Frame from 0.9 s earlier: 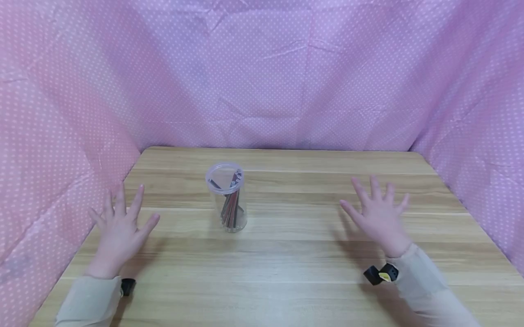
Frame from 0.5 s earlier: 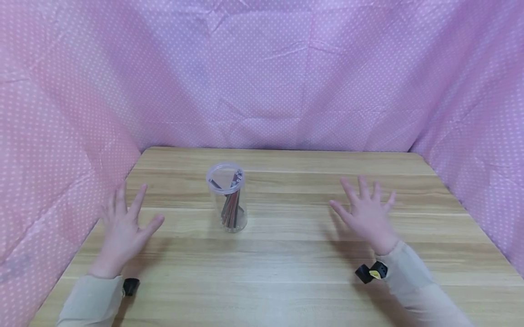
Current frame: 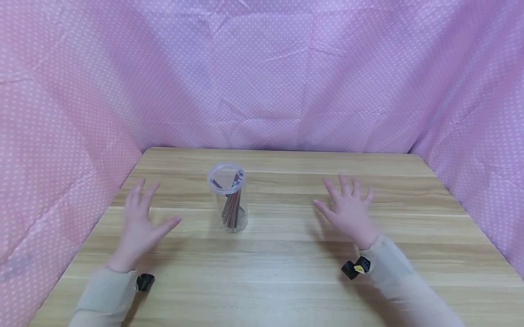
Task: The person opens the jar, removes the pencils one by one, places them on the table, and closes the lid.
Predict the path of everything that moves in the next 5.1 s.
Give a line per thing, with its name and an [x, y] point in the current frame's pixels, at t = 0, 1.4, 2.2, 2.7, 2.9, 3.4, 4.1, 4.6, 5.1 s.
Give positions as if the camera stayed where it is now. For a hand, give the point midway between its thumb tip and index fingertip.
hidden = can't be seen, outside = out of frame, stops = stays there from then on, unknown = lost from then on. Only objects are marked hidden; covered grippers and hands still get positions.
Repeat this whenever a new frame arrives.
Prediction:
left hand: [163, 202] [211, 200] [222, 197] stops
right hand: [319, 191] [249, 169] [224, 174] [220, 176] [220, 176] stops

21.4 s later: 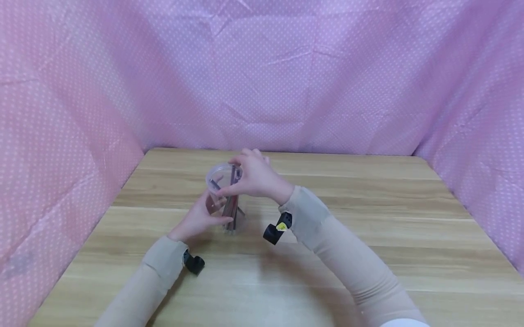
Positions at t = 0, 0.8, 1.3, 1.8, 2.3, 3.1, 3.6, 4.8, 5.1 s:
clear round plastic lid: [226, 179] [226, 180] [227, 181] [229, 178] [255, 170] [277, 205] [278, 218] [274, 223] [274, 223]
right hand: [220, 180] [221, 180] [223, 180] [227, 178] [250, 169] [273, 207] [274, 215] [269, 225] [268, 225]

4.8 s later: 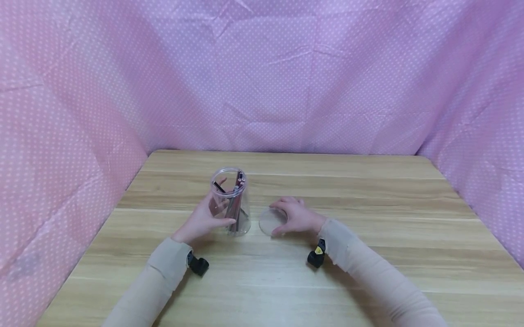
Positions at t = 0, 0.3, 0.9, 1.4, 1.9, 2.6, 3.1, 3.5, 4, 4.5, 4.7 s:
right hand: [269, 223] [268, 223] [267, 208] [260, 195] [251, 180] [241, 169] [236, 172] [229, 177] [223, 181] stops

